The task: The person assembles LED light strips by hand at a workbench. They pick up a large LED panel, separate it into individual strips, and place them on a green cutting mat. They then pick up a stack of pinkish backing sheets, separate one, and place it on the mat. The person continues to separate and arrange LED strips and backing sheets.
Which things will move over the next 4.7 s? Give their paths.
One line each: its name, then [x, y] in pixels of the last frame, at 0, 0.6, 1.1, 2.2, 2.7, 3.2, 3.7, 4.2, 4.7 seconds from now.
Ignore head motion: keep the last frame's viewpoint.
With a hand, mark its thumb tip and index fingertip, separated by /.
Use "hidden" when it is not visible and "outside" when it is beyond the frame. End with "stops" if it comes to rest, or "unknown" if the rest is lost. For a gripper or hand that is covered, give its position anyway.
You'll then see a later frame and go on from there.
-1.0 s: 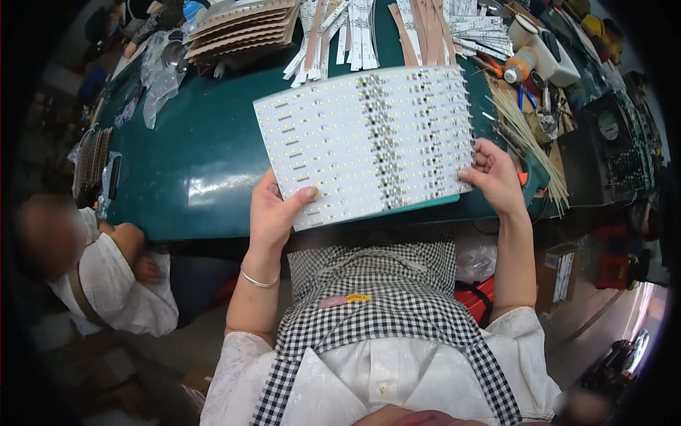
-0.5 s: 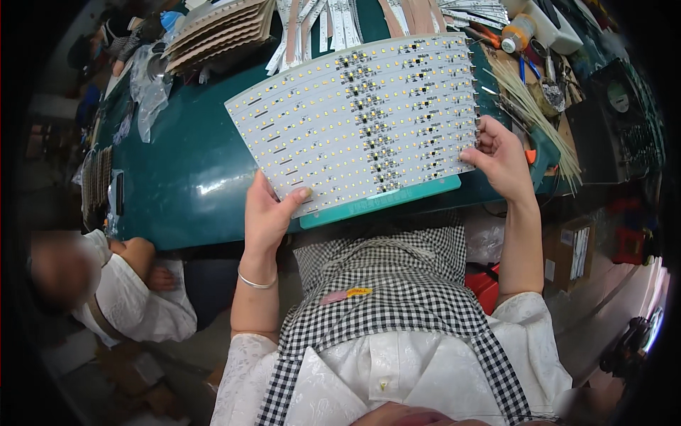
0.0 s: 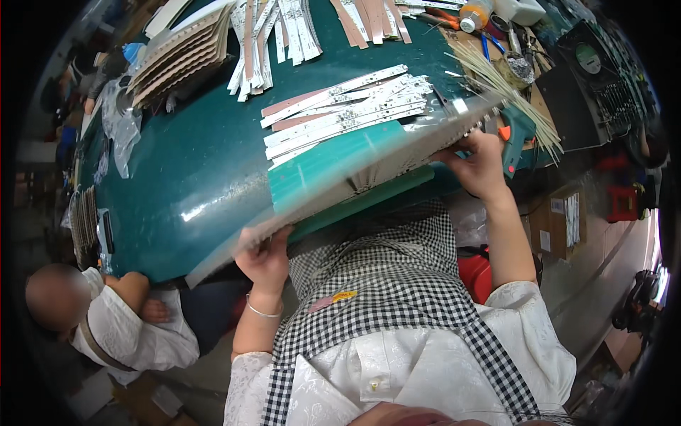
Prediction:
large white LED panel: [356, 177] [177, 119] [317, 140] [331, 134] [336, 140] [344, 158] [375, 235] [218, 106] [246, 117]
narrow white LED strip: hidden [344, 143] hidden hidden hidden hidden [352, 130] hidden hidden
narrow white LED strip: hidden hidden hidden hidden hidden hidden hidden [335, 143] [347, 121]
left hand: [290, 227]/[275, 215] [208, 215]/[186, 206] [273, 218]/[259, 196] [271, 207]/[256, 186] [271, 216]/[256, 198] [280, 224]/[267, 213] [288, 244]/[285, 233] [217, 206]/[203, 199] [238, 217]/[221, 206]
right hand: [440, 155]/[438, 133] [421, 103]/[421, 101] [419, 146]/[418, 108] [435, 139]/[435, 114] [439, 149]/[443, 125] [442, 158]/[448, 138] [442, 165]/[447, 149] [430, 103]/[430, 84] [411, 95]/[409, 74]

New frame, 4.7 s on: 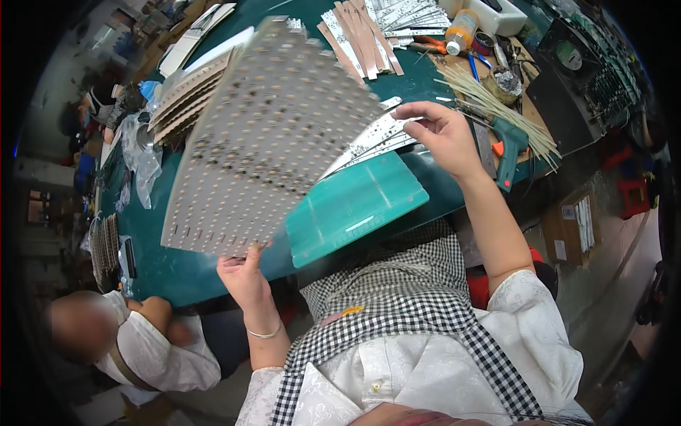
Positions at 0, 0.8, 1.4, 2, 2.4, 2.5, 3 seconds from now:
large white LED panel: [261, 154] [331, 170] [340, 178] [361, 208] [372, 249] [384, 250] [201, 173]
left hand: [257, 244]/[241, 234] [289, 226]/[266, 202] [293, 231]/[272, 212] [294, 251]/[285, 253] [307, 273]/[299, 263] [313, 272]/[306, 267] [223, 256]/[206, 248]
right hand: [404, 126]/[401, 106] [412, 168]/[407, 143] [422, 171]/[418, 143] [431, 185]/[433, 167] [427, 183]/[433, 169] [431, 184]/[430, 165] [431, 158]/[433, 146]

